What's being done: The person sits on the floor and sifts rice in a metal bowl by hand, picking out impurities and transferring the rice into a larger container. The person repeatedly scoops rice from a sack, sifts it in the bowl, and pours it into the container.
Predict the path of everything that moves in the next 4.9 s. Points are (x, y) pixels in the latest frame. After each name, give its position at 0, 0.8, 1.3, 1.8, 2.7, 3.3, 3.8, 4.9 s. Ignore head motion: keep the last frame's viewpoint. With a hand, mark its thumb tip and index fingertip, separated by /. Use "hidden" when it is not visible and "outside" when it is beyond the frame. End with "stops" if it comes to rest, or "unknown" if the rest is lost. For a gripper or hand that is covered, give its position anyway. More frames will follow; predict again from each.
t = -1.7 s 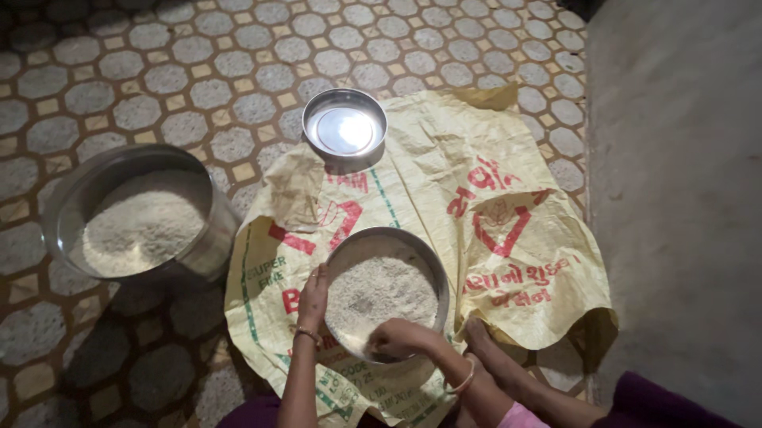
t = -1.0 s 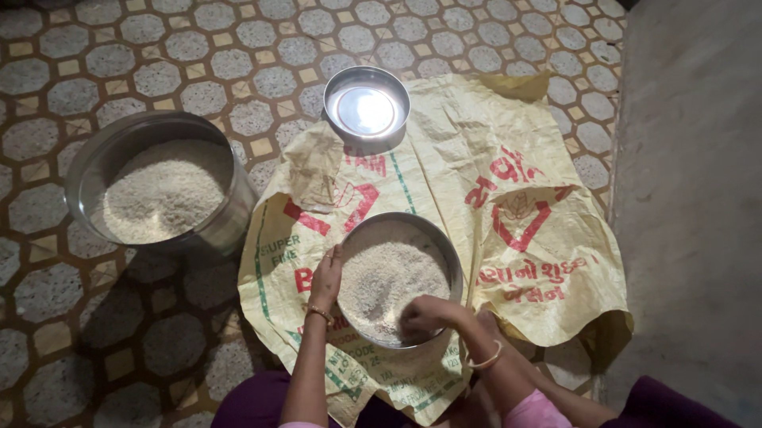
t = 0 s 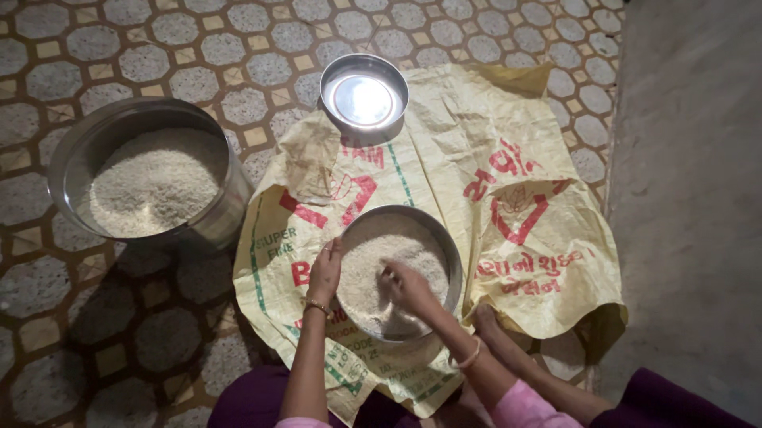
right hand: (389, 278)/(388, 264) (362, 247)/(375, 235) (393, 285)/(388, 281) (382, 274)/(379, 267) (395, 276)/(395, 272) (506, 233)/(511, 223) (384, 245)/(386, 240) (404, 249)/(409, 250)

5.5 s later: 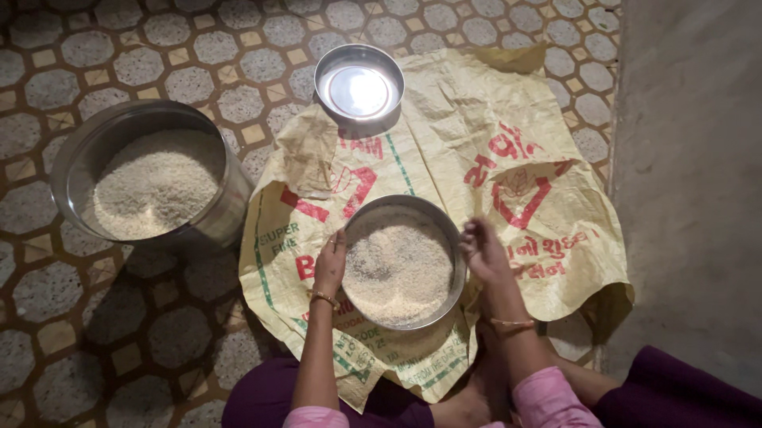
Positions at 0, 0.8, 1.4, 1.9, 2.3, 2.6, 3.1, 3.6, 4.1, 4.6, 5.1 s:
right hand: (478, 217)/(474, 223) (406, 271)/(411, 269) (423, 257)/(426, 252) (398, 305)/(395, 304) (408, 259)/(400, 251) (371, 306)/(368, 307) (372, 270)/(358, 261) (414, 225)/(413, 214) (418, 223)/(416, 212) (390, 242)/(375, 246) (383, 268)/(370, 276)

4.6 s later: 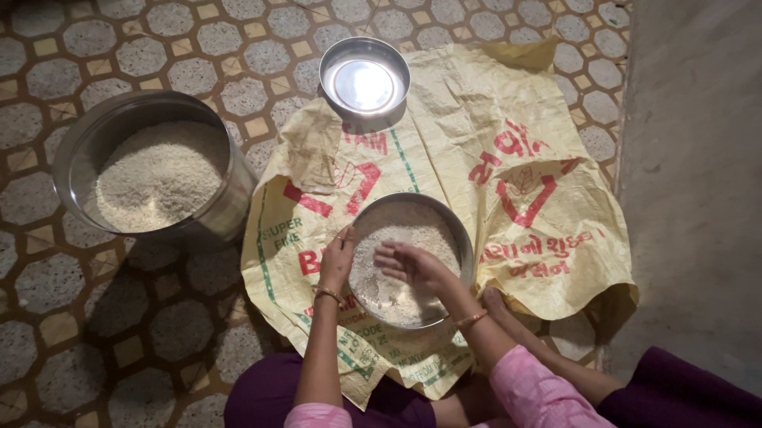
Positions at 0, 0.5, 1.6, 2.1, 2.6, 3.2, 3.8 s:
right hand: (395, 242)/(380, 245) (387, 268)/(374, 276) (380, 251)/(383, 250) (469, 228)/(475, 224) (463, 240)/(461, 237) (412, 285)/(410, 282) (506, 226)/(510, 220)

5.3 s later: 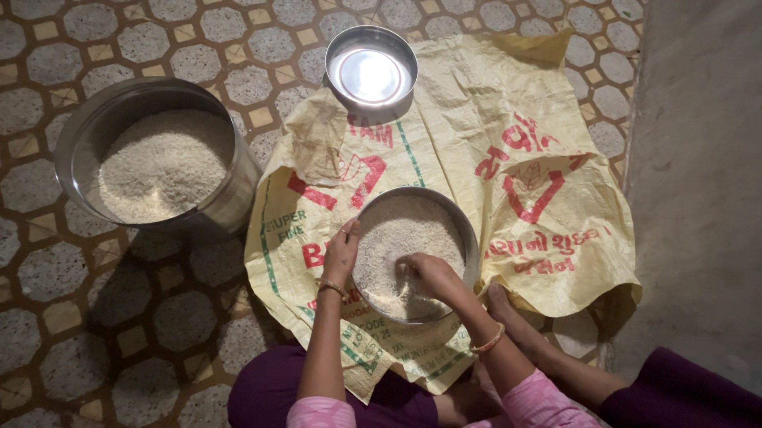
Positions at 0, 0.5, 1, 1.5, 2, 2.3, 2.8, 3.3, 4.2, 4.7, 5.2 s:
right hand: (407, 272)/(397, 268) (415, 277)/(393, 262) (416, 278)/(394, 269) (411, 279)/(391, 261) (413, 282)/(392, 259) (405, 281)/(386, 256) (409, 284)/(389, 260) (408, 280)/(386, 261) (391, 298)/(374, 261) (399, 287)/(396, 279) (382, 310)/(377, 278)

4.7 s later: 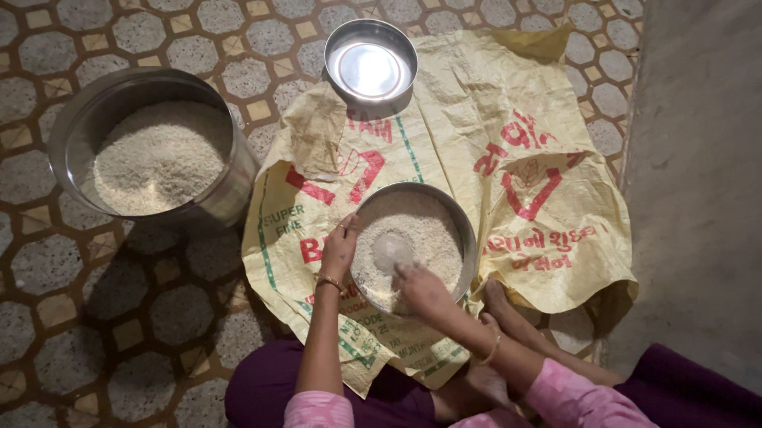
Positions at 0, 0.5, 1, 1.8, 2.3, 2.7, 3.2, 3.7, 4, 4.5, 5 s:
right hand: (396, 282)/(393, 274) (379, 304)/(374, 273) (397, 251)/(387, 231) (396, 257)/(384, 229) (380, 300)/(375, 269) (393, 250)/(382, 226) (398, 286)/(394, 274) (376, 282)/(367, 261) (388, 249)/(383, 226) (400, 296)/(394, 277) (388, 259)/(373, 236)

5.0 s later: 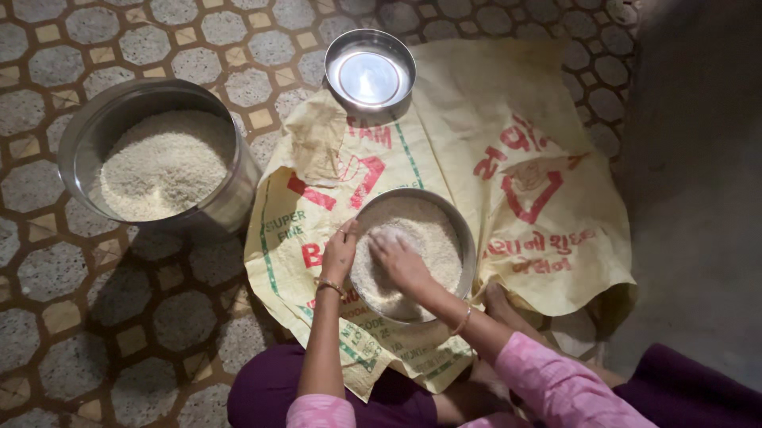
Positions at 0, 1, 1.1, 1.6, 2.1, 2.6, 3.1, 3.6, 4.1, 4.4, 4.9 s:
right hand: (389, 261)/(373, 238) (413, 223)/(401, 223) (402, 223)/(390, 226) (390, 268)/(386, 278) (402, 260)/(402, 272) (398, 259)/(396, 272) (416, 240)/(408, 245) (390, 267)/(401, 236) (383, 266)/(400, 231) stops

